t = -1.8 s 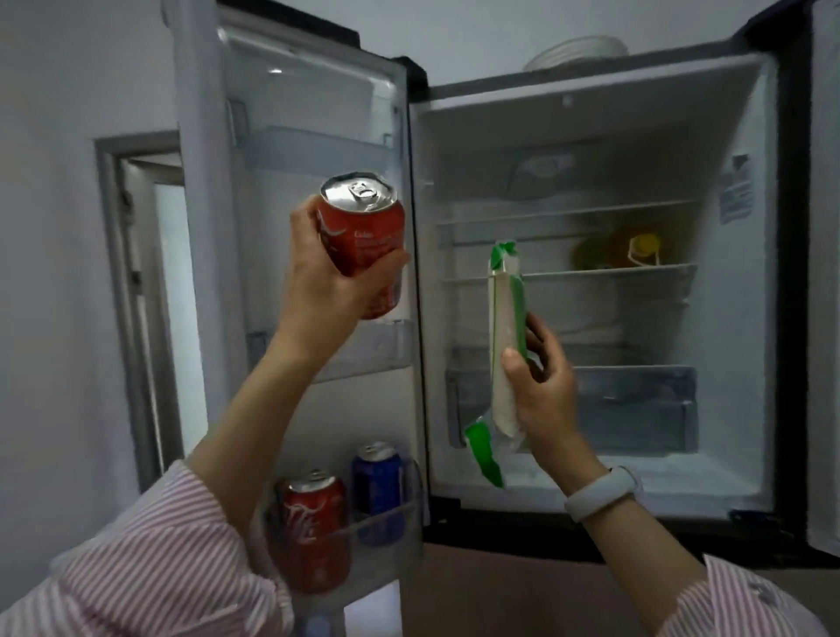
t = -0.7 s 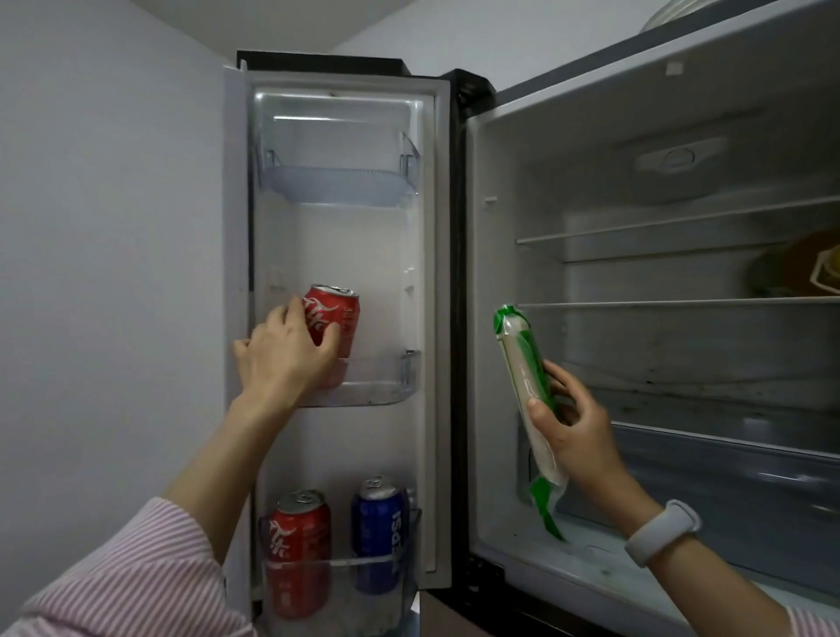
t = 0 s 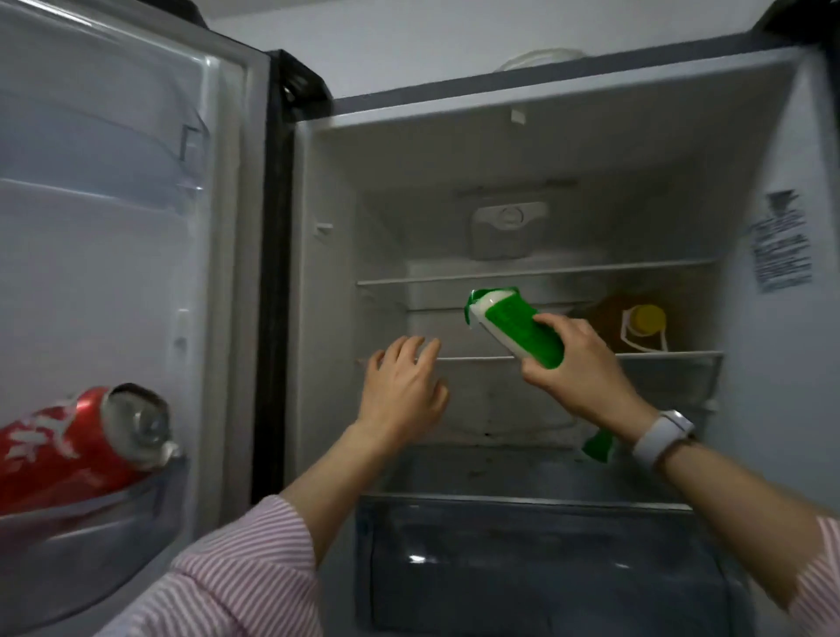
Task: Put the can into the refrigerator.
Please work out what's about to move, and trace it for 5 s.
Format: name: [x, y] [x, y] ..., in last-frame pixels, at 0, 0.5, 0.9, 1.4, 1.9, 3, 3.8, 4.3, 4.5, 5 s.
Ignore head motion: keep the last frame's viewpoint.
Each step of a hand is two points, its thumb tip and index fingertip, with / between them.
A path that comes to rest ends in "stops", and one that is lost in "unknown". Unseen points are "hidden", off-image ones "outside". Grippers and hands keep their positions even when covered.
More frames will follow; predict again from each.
green and white food packet: [535, 349] [509, 347] [512, 348] [536, 345] stops
left hand: [441, 377]/[432, 336] [461, 364]/[456, 360] [456, 377]/[445, 343] outside unknown
right hand: [518, 361]/[528, 313] [522, 330]/[514, 325] [521, 345]/[525, 344] outside unknown

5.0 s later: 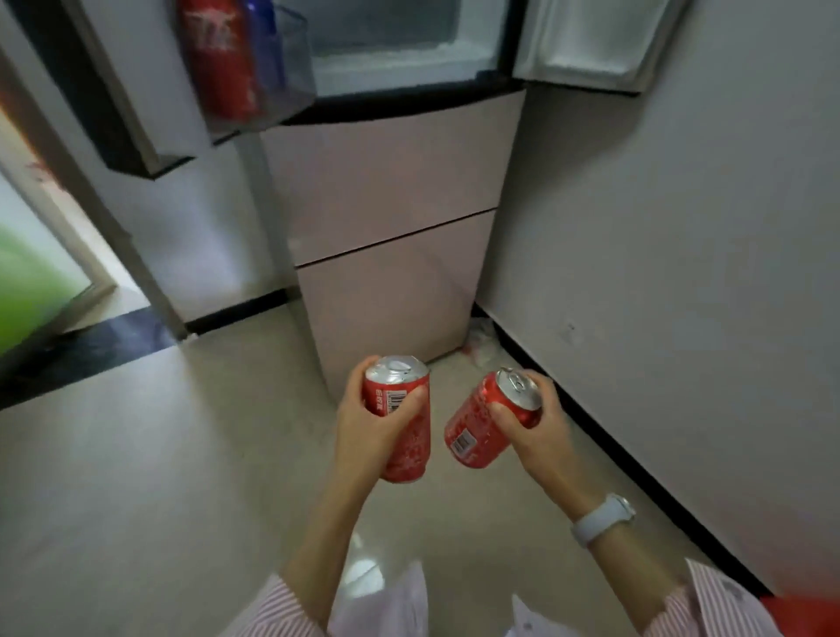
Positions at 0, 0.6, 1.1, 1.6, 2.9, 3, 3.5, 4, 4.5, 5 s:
red cola can: [399, 418] [512, 164] [513, 115] [523, 74] outside outside outside outside outside outside
red cola can: [492, 418] [582, 157] [568, 124] [558, 96] outside outside outside outside outside outside
left hand: [421, 400]/[385, 365] [523, 140]/[527, 170] [513, 144]/[504, 105] [524, 107]/[511, 63] outside outside outside outside outside [524, 12]/outside
right hand: [476, 410]/[498, 383] [578, 162]/[599, 146] [561, 130]/[576, 117] [550, 98]/[550, 97] outside outside outside outside outside [596, 2]/outside

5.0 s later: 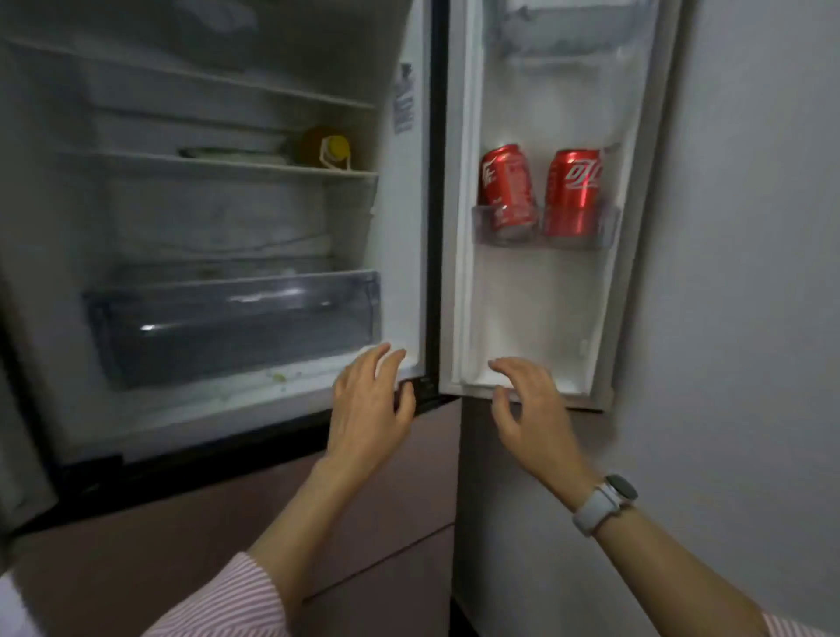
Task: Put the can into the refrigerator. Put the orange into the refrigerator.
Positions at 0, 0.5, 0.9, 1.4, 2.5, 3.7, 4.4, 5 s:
right hand: [501, 376]/[492, 357] outside unknown

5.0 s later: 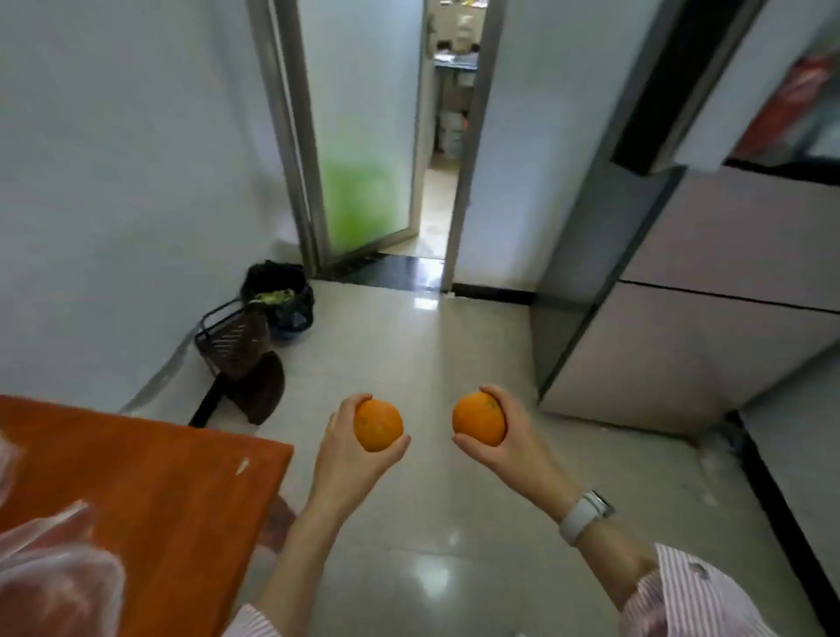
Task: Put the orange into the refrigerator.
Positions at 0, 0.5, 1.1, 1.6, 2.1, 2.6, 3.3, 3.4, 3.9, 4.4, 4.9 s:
orange: [377, 424] outside outside outside outside outside outside outside [802, 74] [799, 76] [799, 83]
orange: [479, 418] outside outside outside outside outside outside outside outside outside outside
left hand: [402, 438]/[365, 394] outside outside outside outside outside outside outside [806, 91]/[802, 69] [821, 77]/[805, 53] outside
right hand: [443, 440]/[466, 387] outside outside outside outside outside outside outside outside/[833, 65] outside outside

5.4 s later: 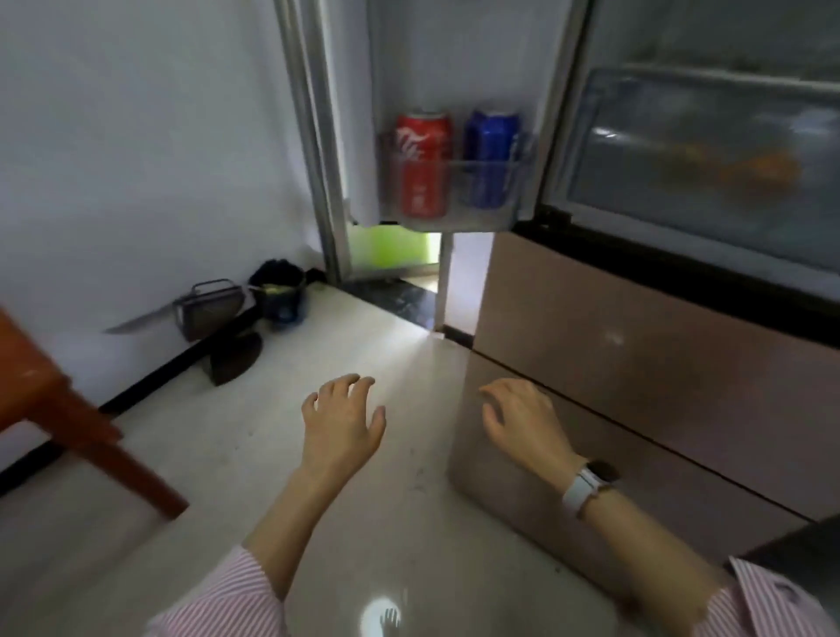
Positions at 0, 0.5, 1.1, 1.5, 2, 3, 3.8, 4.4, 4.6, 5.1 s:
orange: hidden hidden outside outside outside outside [345, 500] [831, 97] outside outside
orange: hidden hidden hidden hidden outside outside [399, 616] outside outside outside
left hand: [376, 409]/[364, 389] outside outside outside outside outside [353, 560]/[386, 466] outside outside outside
right hand: [483, 404]/[477, 391] outside outside outside outside outside [383, 599]/[462, 576] outside outside outside

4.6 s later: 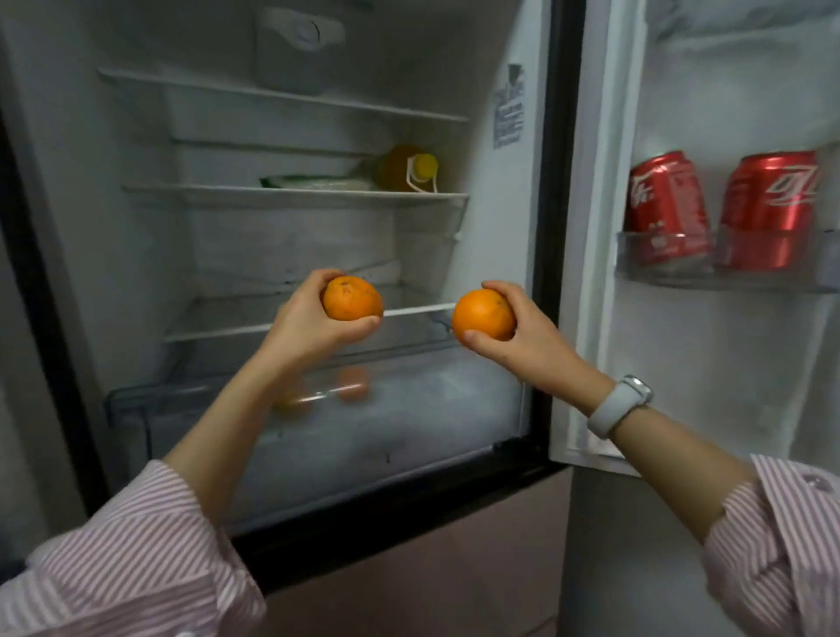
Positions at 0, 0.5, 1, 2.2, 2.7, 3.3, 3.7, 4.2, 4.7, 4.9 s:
orange: [352, 301] [377, 354] [393, 376] [413, 435] hidden hidden hidden hidden hidden hidden
orange: [483, 318] [428, 343] [432, 371] [465, 431] hidden hidden hidden hidden hidden hidden
left hand: [387, 325]/[350, 275] [387, 361]/[380, 334] [406, 381]/[389, 360] outside unknown
right hand: [462, 337]/[480, 285] [422, 353]/[412, 337] [432, 382]/[416, 364] outside unknown

